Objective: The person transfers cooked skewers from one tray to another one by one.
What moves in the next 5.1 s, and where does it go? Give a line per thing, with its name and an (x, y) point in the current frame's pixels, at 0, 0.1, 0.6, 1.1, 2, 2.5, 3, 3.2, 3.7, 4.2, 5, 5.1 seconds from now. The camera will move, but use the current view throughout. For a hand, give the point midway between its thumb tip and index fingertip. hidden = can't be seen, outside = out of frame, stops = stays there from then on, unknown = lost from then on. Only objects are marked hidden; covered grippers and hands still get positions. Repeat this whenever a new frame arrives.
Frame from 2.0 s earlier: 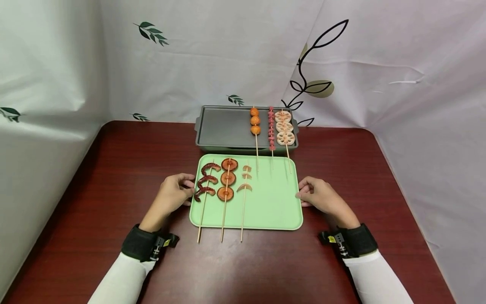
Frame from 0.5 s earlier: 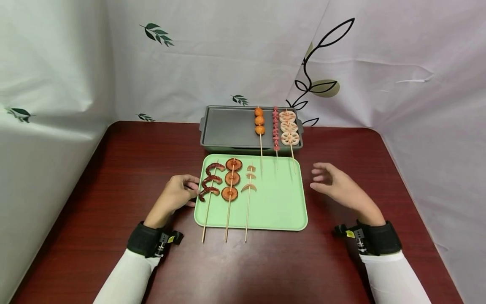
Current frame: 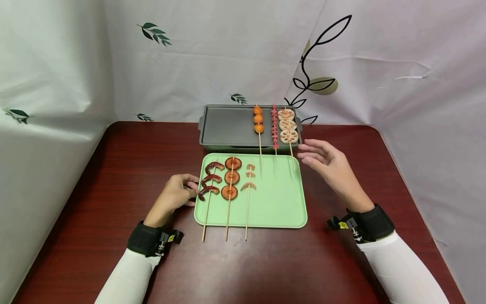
orange ball skewer: (259, 128) (259, 128) (259, 128) (259, 128) (258, 128) (258, 128) (257, 128) (257, 127) (255, 127) (252, 133) (258, 150) (260, 153)
right hand: (307, 150) (301, 149) (276, 150) (264, 157) (262, 162) (267, 157) (262, 159) (262, 158) (260, 158) (258, 167) (263, 191) (264, 194)

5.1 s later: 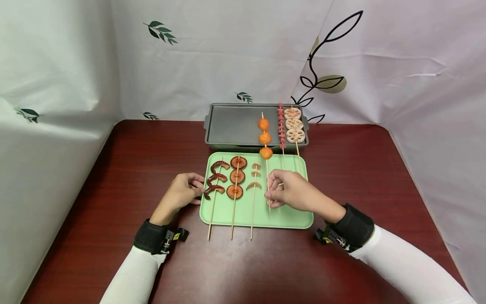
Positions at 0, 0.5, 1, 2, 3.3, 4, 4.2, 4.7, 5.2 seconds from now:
orange ball skewer: (266, 153) (266, 168) (267, 183) (267, 186) stops
right hand: (270, 194) (272, 210) (274, 223) (271, 224) (275, 191) (294, 153) (293, 152) (286, 156) (285, 159)

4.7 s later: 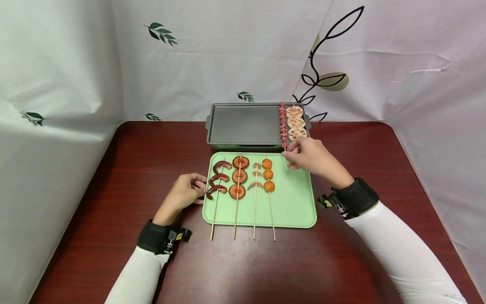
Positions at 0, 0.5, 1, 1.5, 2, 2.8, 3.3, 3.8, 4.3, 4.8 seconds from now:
red meat cube skewer: (283, 132) (284, 132) (282, 132) (277, 130) (275, 140) (286, 171) (288, 183) (287, 187) (284, 191) (282, 191)
right hand: (288, 155) (287, 158) (289, 158) (287, 163) (284, 177) (294, 215) (296, 227) stops

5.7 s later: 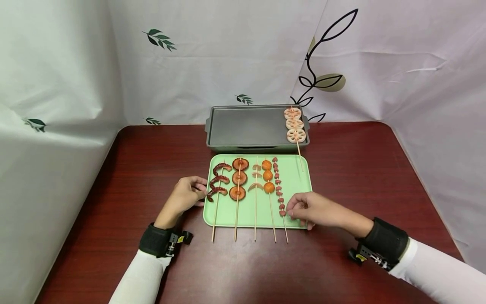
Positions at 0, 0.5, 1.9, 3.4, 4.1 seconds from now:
lotus root slice skewer: (296, 135) (296, 135) (296, 135) (298, 143) (296, 168)
right hand: (291, 216) (298, 176) (304, 152) (299, 169) (302, 199)

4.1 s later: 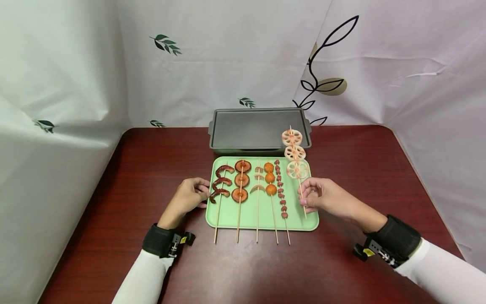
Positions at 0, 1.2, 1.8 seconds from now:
lotus root slice skewer: (298, 170) (303, 199) (301, 197)
right hand: (303, 201) (309, 230) (306, 225)

